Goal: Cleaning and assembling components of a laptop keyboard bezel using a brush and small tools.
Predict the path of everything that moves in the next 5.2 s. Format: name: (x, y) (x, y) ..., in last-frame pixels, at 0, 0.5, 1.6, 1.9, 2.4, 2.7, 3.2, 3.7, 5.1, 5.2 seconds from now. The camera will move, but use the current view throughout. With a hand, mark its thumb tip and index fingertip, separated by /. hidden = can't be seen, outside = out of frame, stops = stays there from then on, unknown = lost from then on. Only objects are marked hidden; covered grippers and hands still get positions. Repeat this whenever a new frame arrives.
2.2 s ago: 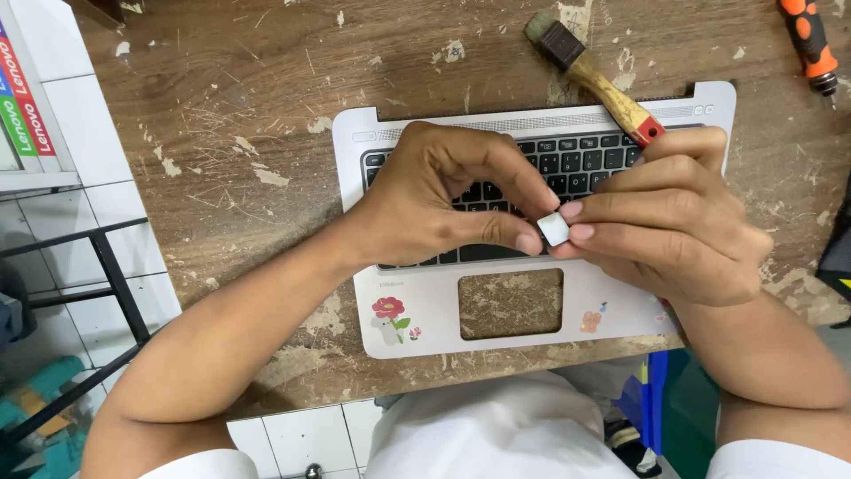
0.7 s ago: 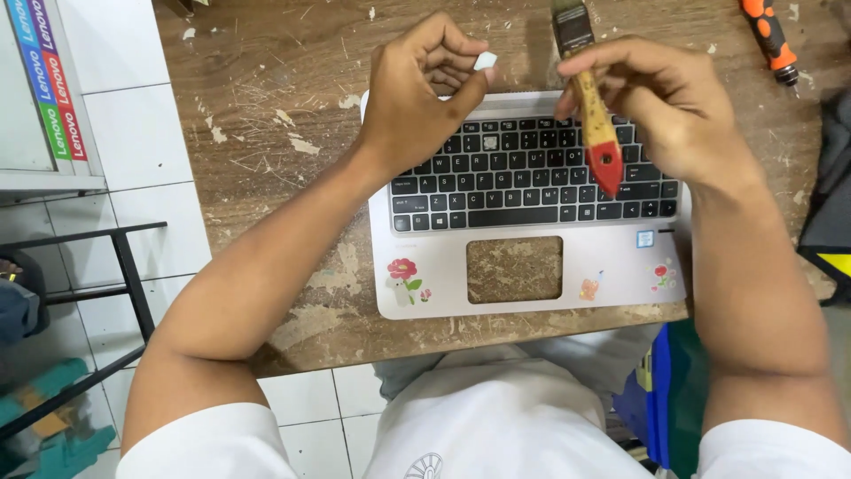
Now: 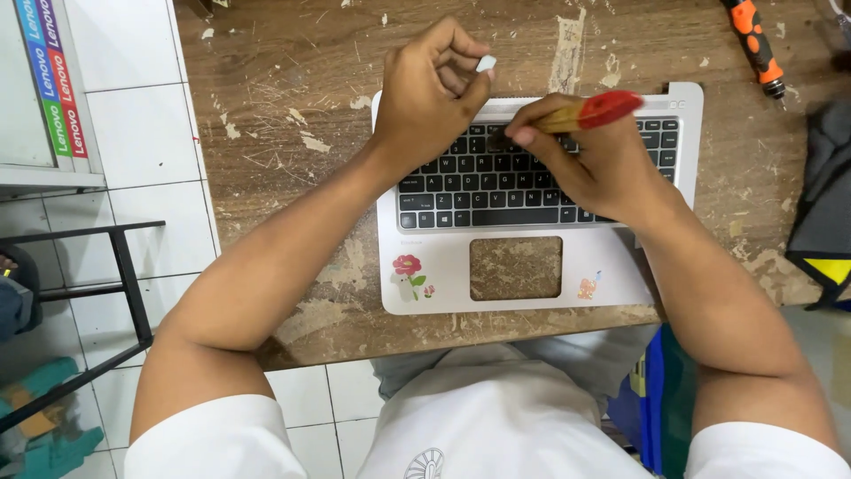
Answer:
small white-backed keycap: (485, 64) (484, 63) (486, 64) (488, 64) (489, 66) (487, 65) (490, 64) (495, 65) (502, 72) (503, 77)
wooden paintbrush with red-tipped handle: (565, 120) (544, 124) (522, 141) (586, 120) (555, 133) (528, 133) (547, 106) (551, 101) (565, 118) (590, 109)
left hand: (493, 73)/(485, 66) (491, 73)/(483, 66) (495, 72)/(481, 68) (497, 73)/(483, 68) (499, 75)/(486, 68) (495, 75)/(485, 68) (493, 74)/(485, 68) (503, 76)/(488, 70) (511, 84)/(496, 75) (507, 89)/(498, 79)
right hand: (520, 136)/(511, 132) (508, 130)/(507, 122) (496, 142)/(512, 145) (533, 115)/(531, 115) (519, 136)/(515, 124) (504, 145)/(506, 142) (507, 128)/(529, 130) (496, 126)/(510, 131) (520, 130)/(522, 120) (540, 102)/(547, 100)

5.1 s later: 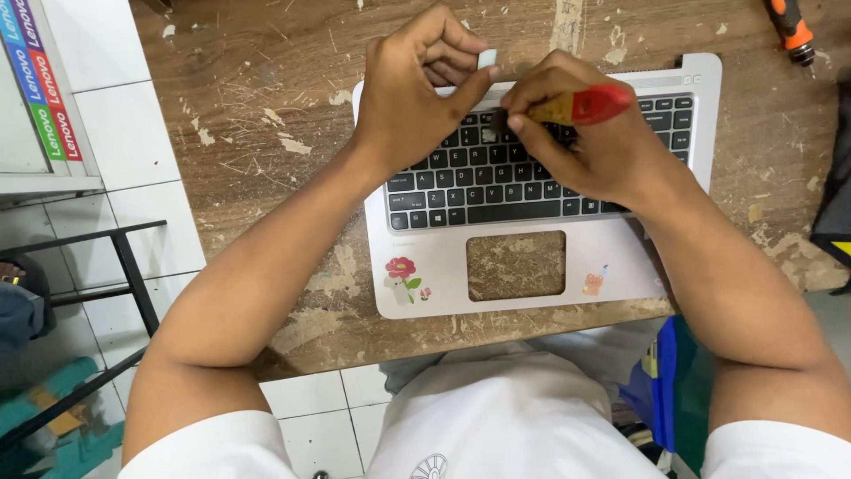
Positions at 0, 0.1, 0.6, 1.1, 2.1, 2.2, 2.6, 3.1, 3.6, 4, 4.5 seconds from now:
small white-backed keycap: (487, 59) (489, 65) (510, 100) (506, 88) (496, 96) (497, 95) (495, 94) (498, 89) (505, 99) stops
wooden paintbrush with red-tipped handle: (558, 109) (586, 98) (647, 67) (659, 93) (606, 123) (588, 116) (610, 119) (589, 111) (609, 95) stops
left hand: (499, 71)/(480, 63) (495, 77)/(482, 67) (515, 115)/(505, 101) (508, 102)/(511, 86) (486, 112)/(470, 63) (490, 107)/(469, 61) (486, 103)/(466, 65) (494, 94)/(505, 77) (509, 111)/(518, 88) (507, 118)/(513, 95) (506, 115)/(512, 93)
right hand: (511, 123)/(512, 111) (530, 91)/(539, 88) (569, 73)/(587, 66) (586, 73)/(602, 78) (540, 112)/(552, 107) (545, 90)/(544, 94) (550, 101)/(565, 98) (529, 106)/(550, 93) (545, 99)/(563, 84) (556, 76)/(568, 76) (549, 88)/(562, 90)

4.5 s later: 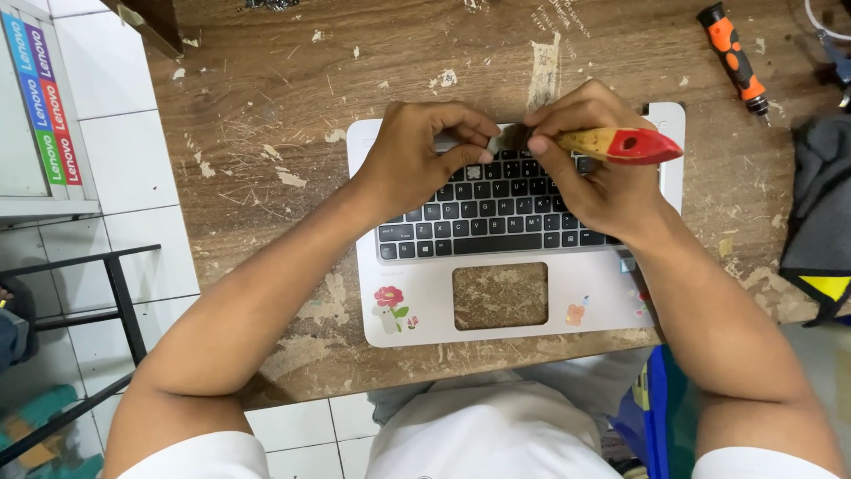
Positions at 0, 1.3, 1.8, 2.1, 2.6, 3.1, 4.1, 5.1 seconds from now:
small white-backed keycap: (493, 144) (486, 122) (463, 113) (463, 114) (464, 112) (464, 108) (487, 140) (487, 137)
wooden paintbrush with red-tipped handle: (585, 141) (595, 125) (545, 153) (542, 152) (540, 159) (561, 154) (597, 152) (574, 137)
left hand: (492, 156)/(497, 137) (485, 141)/(487, 121) (469, 119)/(461, 116) (469, 119)/(461, 116) (470, 120)/(461, 115) (471, 117)/(464, 93) (495, 153)/(491, 142) (496, 154)/(490, 140)
right hand: (530, 135)/(542, 137) (532, 124)/(551, 119) (497, 158)/(511, 148) (493, 156)/(510, 148) (486, 160)/(501, 148) (502, 152)/(519, 157) (537, 133)/(553, 129) (520, 128)/(535, 129)

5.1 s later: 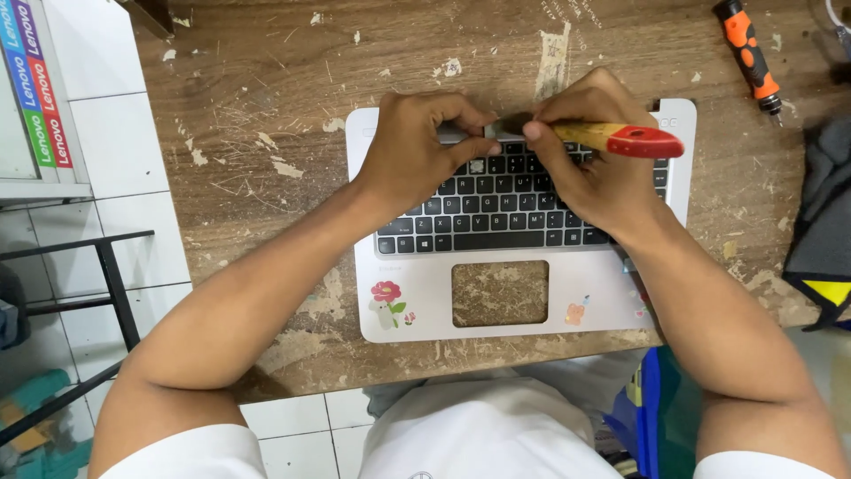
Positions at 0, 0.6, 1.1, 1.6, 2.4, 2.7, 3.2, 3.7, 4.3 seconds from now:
small white-backed keycap: (491, 130) (489, 130) (491, 130) (494, 129) (513, 116) (511, 113) (509, 106) stops
wooden paintbrush with red-tipped handle: (582, 133) (590, 128) (591, 131) (602, 121) (624, 80) (624, 79) (607, 85) (611, 85) (632, 91)
left hand: (500, 149)/(494, 134) (495, 146)/(494, 132) (494, 145)/(496, 129) (499, 148)/(498, 128) (530, 135)/(518, 112) (524, 133)/(510, 114) (519, 122)/(514, 106) (514, 118)/(520, 98) (508, 114)/(517, 100)
right hand: (526, 122)/(542, 123) (538, 111)/(546, 112) (530, 119)/(541, 122) (542, 110)/(551, 111) (566, 96)/(555, 102) (546, 106)/(566, 87) (544, 100)/(547, 93) (546, 94)/(549, 90) (561, 98)/(568, 93)

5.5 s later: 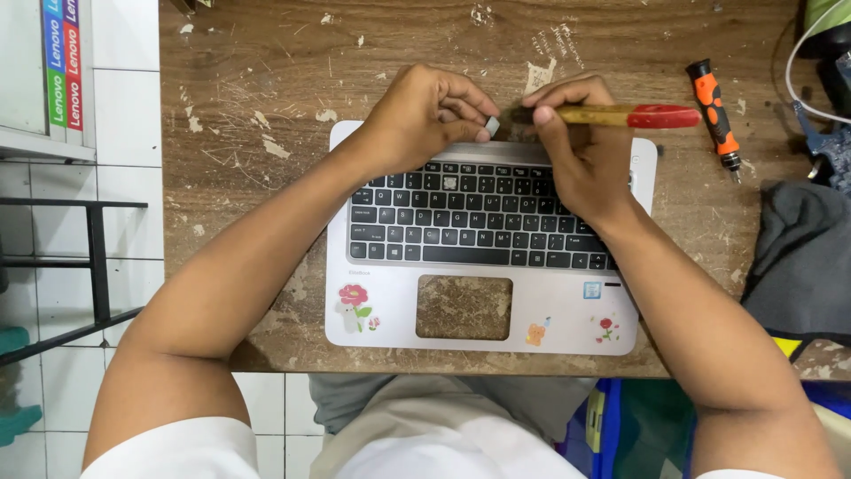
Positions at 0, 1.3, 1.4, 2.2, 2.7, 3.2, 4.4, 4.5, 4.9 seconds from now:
wooden paintbrush with red-tipped handle: (598, 116) (600, 117) (584, 115) (598, 123) (573, 140) (574, 134) (571, 139) (576, 130) (571, 140)
left hand: (492, 140)/(499, 120) (491, 139)/(497, 121) (490, 138)/(497, 121) (490, 140)/(497, 123) (486, 139)/(496, 126) (486, 143)/(495, 127) (487, 145)/(489, 129) (490, 143)/(490, 127) (490, 145)/(483, 133)
right hand: (537, 109)/(539, 106) (533, 114)/(534, 110) (521, 118)/(522, 114) (533, 114)/(537, 111) (505, 137)/(514, 124) (508, 127)/(517, 122) (507, 129)/(515, 127) (514, 122)/(521, 116) (510, 131)/(514, 128)

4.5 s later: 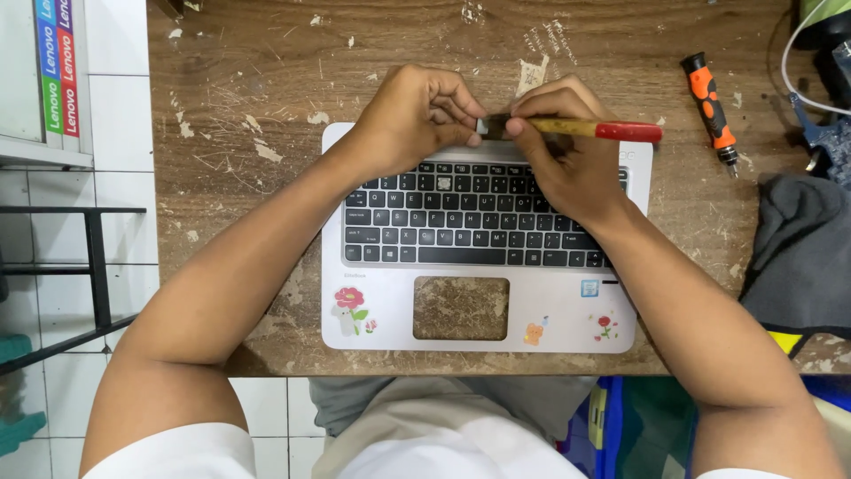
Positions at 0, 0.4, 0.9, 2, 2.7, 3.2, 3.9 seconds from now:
wooden paintbrush with red-tipped handle: (569, 128) (564, 138) (558, 142) (558, 133) (588, 121) (569, 124) (576, 129)
right hand: (506, 121)/(513, 115) (502, 130)/(506, 127) (502, 133)/(504, 133) (507, 125)/(507, 123) (523, 115)/(530, 117) (508, 119)/(518, 115) (525, 113)/(530, 108)

